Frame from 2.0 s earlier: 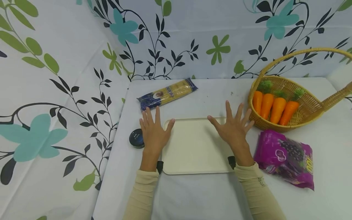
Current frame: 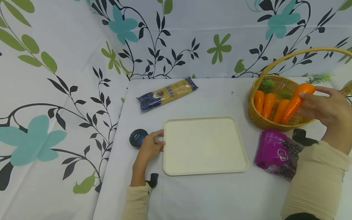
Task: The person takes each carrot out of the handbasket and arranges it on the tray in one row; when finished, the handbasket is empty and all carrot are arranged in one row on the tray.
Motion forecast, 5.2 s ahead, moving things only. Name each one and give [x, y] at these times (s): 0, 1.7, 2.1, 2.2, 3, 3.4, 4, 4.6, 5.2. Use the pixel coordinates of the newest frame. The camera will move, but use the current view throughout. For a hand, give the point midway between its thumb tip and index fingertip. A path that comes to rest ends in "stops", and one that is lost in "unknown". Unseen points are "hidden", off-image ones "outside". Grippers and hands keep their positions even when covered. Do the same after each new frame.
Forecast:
orange carrot with green top: [297, 101] [177, 141] stops
orange carrot with green top: [281, 111] [281, 111] [269, 113] [263, 115] [231, 122] [191, 140] stops
right hand: [301, 88] [290, 82] unknown

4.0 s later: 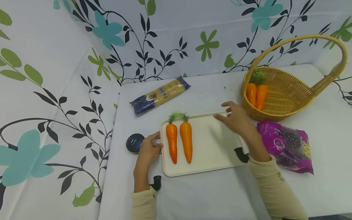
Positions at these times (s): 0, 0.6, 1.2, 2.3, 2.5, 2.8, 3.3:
orange carrot with green top: [261, 98] [261, 98] [261, 99] [210, 136] [205, 137] stops
right hand: [215, 110] [262, 75] [256, 91] [204, 121] [198, 123] [199, 123] [254, 87]

